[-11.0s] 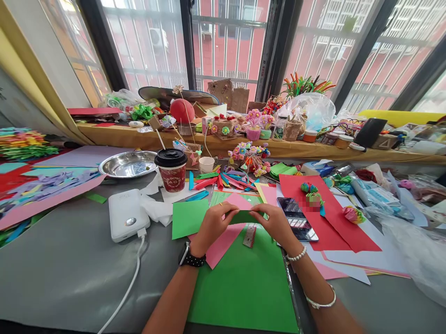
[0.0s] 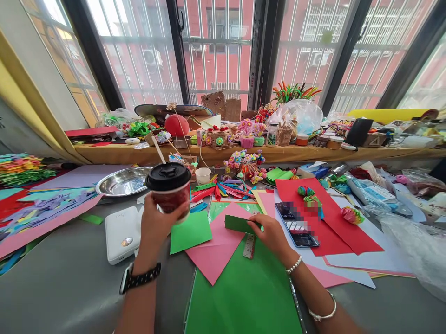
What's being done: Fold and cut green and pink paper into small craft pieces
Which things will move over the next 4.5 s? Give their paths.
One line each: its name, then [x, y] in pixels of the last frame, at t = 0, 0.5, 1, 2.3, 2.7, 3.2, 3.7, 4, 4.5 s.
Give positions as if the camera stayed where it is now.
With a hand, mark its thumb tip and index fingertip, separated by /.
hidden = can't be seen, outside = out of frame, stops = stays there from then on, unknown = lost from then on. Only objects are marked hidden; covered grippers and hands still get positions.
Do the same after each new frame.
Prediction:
small folded green paper: [241, 225] [241, 224] [246, 228] [237, 223] [240, 225] [242, 216] [240, 217] [241, 218] [245, 217]
left hand: [187, 204]/[162, 190] [181, 196]/[147, 187] [242, 218]/[243, 217] [231, 213]/[225, 221] [235, 215]/[233, 223] [238, 218]/[237, 226] [241, 223]/[237, 231] [243, 226]/[242, 226] [239, 221]/[238, 225]
right hand: [249, 222]/[247, 223] [250, 221]/[247, 222] [249, 222]/[246, 223] [256, 214]/[254, 218] [252, 217]/[251, 219] [253, 215]/[252, 210] [239, 232]/[238, 223] [238, 233]/[237, 227] [248, 222]/[243, 217]

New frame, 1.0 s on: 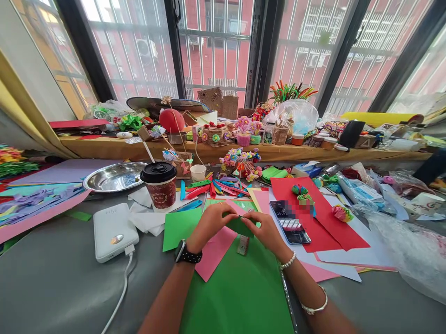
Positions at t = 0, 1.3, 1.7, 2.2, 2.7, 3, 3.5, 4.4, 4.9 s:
small folded green paper: [240, 225] [232, 221] [234, 222] [237, 213] [235, 214] [236, 216] [240, 214] [253, 223] [255, 225]
left hand: [237, 215]/[238, 215] [226, 210]/[219, 219] [230, 212]/[228, 220] [233, 216]/[232, 223] [236, 220]/[232, 228] [237, 223]/[237, 223] [234, 218]/[232, 222] [244, 216]/[245, 214] [246, 215]/[247, 213]
right hand: [244, 219]/[240, 220] [251, 212]/[249, 216] [247, 214]/[246, 217] [248, 212]/[247, 207] [234, 229]/[233, 220] [233, 230]/[232, 224] [242, 219]/[238, 215] [253, 213]/[248, 210] [255, 211]/[250, 211]

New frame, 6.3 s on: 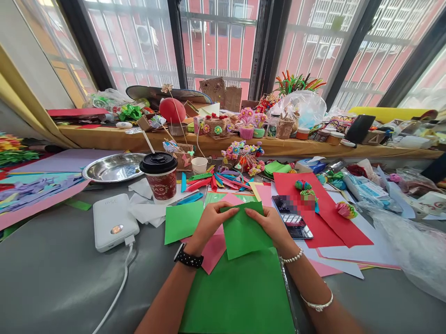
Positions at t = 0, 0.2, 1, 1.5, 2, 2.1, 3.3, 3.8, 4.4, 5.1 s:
small folded green paper: [246, 230] [246, 230] [245, 233] [246, 235] [244, 230] [244, 230] [243, 229] [243, 228] [242, 226] [241, 222]
left hand: [239, 210]/[239, 212] [240, 211]/[239, 214] [241, 212]/[241, 214] [240, 212]/[240, 214] [240, 212]/[236, 200] [240, 212]/[234, 198] [240, 210]/[229, 201] [241, 209]/[228, 202] [239, 209]/[228, 201] [239, 209]/[230, 198]

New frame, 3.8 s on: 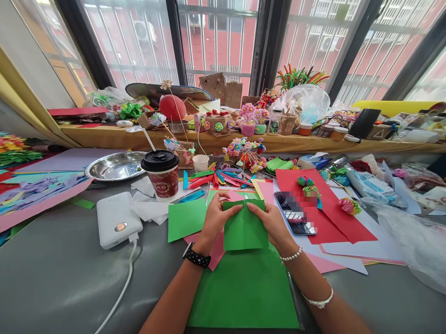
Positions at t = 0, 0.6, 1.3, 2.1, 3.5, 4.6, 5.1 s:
small folded green paper: [245, 225] [245, 222] [243, 218] [245, 216] [244, 211] stops

